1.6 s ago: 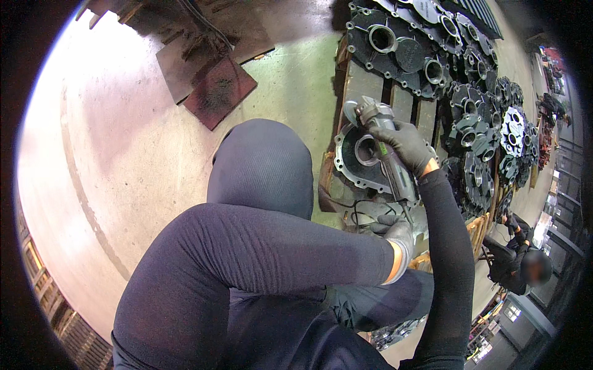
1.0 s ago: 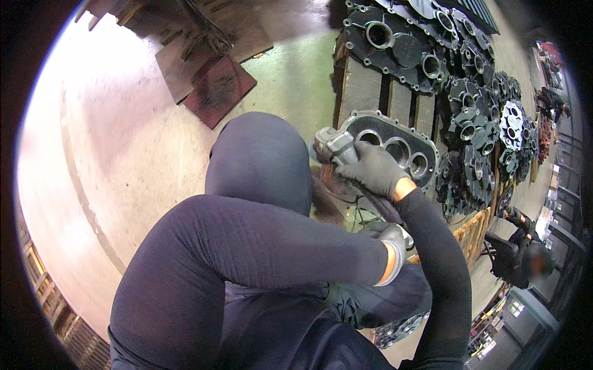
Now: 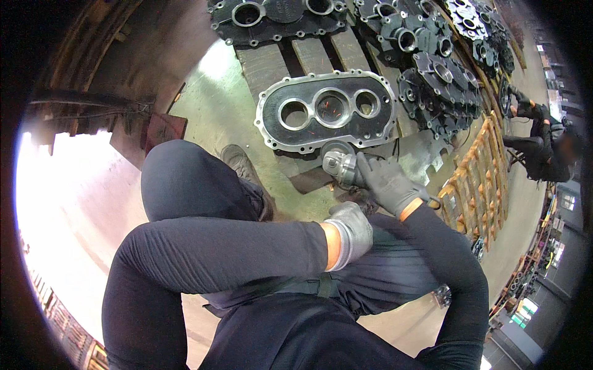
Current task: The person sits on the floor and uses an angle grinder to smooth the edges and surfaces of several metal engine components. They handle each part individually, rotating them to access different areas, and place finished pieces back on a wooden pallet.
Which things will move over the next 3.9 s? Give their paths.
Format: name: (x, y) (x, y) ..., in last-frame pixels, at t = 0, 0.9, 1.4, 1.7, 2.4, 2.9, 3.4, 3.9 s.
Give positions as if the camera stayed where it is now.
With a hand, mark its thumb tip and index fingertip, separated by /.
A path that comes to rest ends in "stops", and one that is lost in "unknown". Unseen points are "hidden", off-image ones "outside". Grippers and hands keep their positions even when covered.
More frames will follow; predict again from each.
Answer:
angle grinder: (369, 177) (408, 180) (421, 155) (420, 137) (415, 178) (396, 190) (374, 177) (375, 180)
left hand: (346, 247)/(347, 243) (354, 236)/(351, 232) (362, 228)/(360, 223) (359, 226)/(357, 221) (370, 216)/(371, 210) (364, 219)/(362, 214) (363, 226)/(364, 218) (344, 230)/(348, 215)
right hand: (371, 179)/(361, 154) (404, 190)/(408, 160) (415, 140)/(418, 138) (414, 118)/(412, 122) (416, 161)/(409, 162) (403, 173)/(394, 176) (373, 181)/(368, 181) (373, 177)/(368, 174)

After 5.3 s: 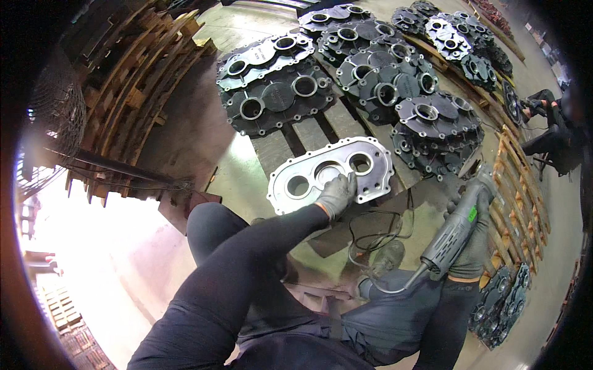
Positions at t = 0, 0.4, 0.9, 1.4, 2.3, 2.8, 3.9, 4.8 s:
angle grinder: (461, 224) (461, 219) (456, 220) (483, 259) (475, 247) (400, 211) (340, 171) (263, 150)
oval metal gearbox cover: (329, 176) (319, 134) (284, 104) (280, 111) stops
oval metal gearbox cover: (496, 287) (496, 287) (496, 287) (496, 287) (496, 287) (487, 294) (479, 283) (396, 185)
left hand: (343, 190)/(349, 173) (317, 135)/(326, 127) (277, 78)/(276, 75) (289, 164)/(282, 159) (444, 280)/(434, 264) (393, 240)/(382, 223) (343, 220)/(331, 199) (281, 195)/(276, 180)
right hand: (483, 194)/(464, 192) (483, 186)/(464, 183) (479, 190)/(462, 191) (510, 241)/(499, 229) (483, 265)/(487, 239) (470, 297)/(478, 303) (469, 289)/(485, 275) (380, 164)/(389, 159)

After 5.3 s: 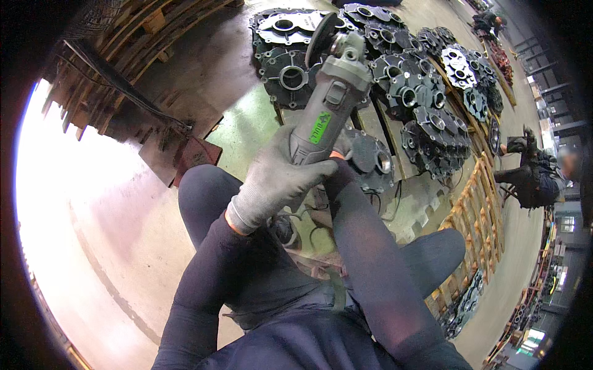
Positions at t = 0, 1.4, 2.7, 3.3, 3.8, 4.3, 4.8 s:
angle grinder: (326, 109) (416, 193) (388, 219) (388, 220) (402, 197) stops
oval metal gearbox cover: (363, 162) (338, 159) stops
left hand: (335, 169)/(312, 145) (371, 245)/(365, 235) (347, 265)/(343, 259) (346, 265)/(343, 260) (350, 260)/(346, 256) stops
right hand: (314, 137)/(329, 135) (408, 177)/(408, 178) (380, 211)/(389, 212) (382, 212)/(389, 213) (394, 191)/(405, 193) stops

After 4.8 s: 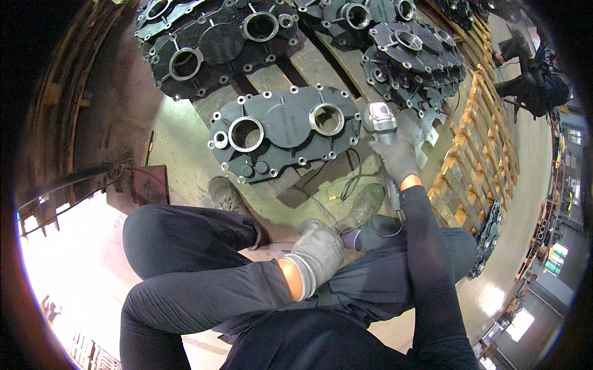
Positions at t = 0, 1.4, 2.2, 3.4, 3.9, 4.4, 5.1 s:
angle grinder: (386, 148) (378, 119) (380, 190) (367, 196) (357, 195) (355, 195) (336, 195)
left hand: (324, 260)/(321, 253) (333, 257)/(334, 249) (333, 269)/(333, 262) (332, 268)/(333, 260) (336, 265)/(336, 259) (338, 269)/(341, 260) (343, 262)/(342, 255)
right hand: (373, 144)/(390, 140) (367, 122)/(384, 111) (368, 183)/(378, 178) (355, 198)/(366, 188) (344, 204)/(354, 189) (343, 201)/(355, 188) (326, 211)/(337, 191)

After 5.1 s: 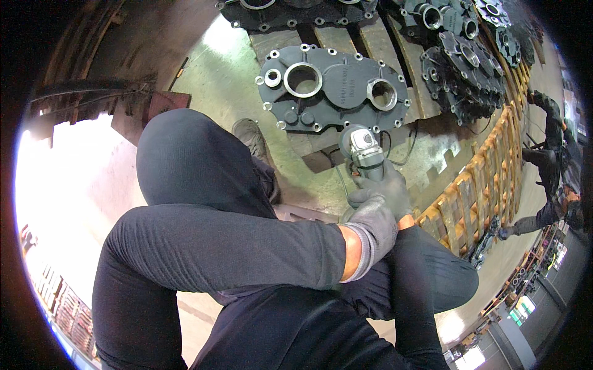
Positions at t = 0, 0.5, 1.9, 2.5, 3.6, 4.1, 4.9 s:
angle grinder: (371, 168) (369, 162) (340, 164) (343, 172) (297, 163) (295, 162) (290, 163)
left hand: (369, 235)/(367, 227) (369, 233)/(368, 224) (374, 237)/(373, 233) (381, 249)/(378, 245) (381, 265)/(381, 260) (376, 262)/(376, 257) (366, 257)/(365, 250)
right hand: (358, 180)/(370, 165) (355, 176)/(371, 162) (331, 182)/(347, 156) (331, 191)/(345, 161) (280, 178)/(301, 153) (277, 178)/(297, 157) (276, 178)/(293, 156)

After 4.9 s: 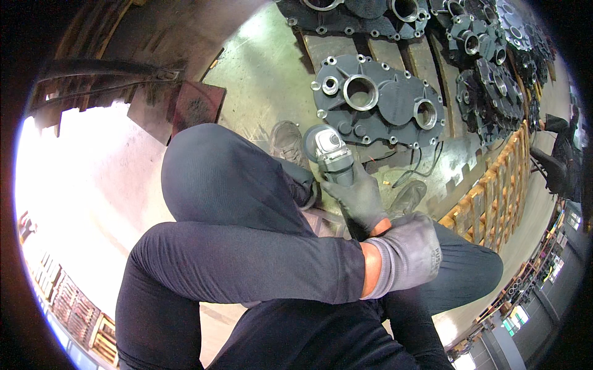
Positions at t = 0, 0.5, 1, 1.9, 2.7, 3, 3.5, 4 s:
angle grinder: (339, 172) (324, 172) (324, 155) (320, 144) (311, 121) (309, 120) (303, 152) (321, 153)
left hand: (405, 265)/(404, 259) (407, 288)/(415, 291) (405, 292)/(413, 292) (405, 278)/(411, 268) (423, 264)/(433, 249) (419, 263)/(426, 249) (408, 265)/(412, 258) (403, 258)/(406, 254)
right hand: (325, 186)/(341, 165) (318, 185)/(334, 164) (309, 167)/(325, 150) (304, 158)/(320, 138) (294, 124)/(318, 117) (290, 125)/(313, 116) (291, 161)/(309, 139) (306, 163)/(322, 147)

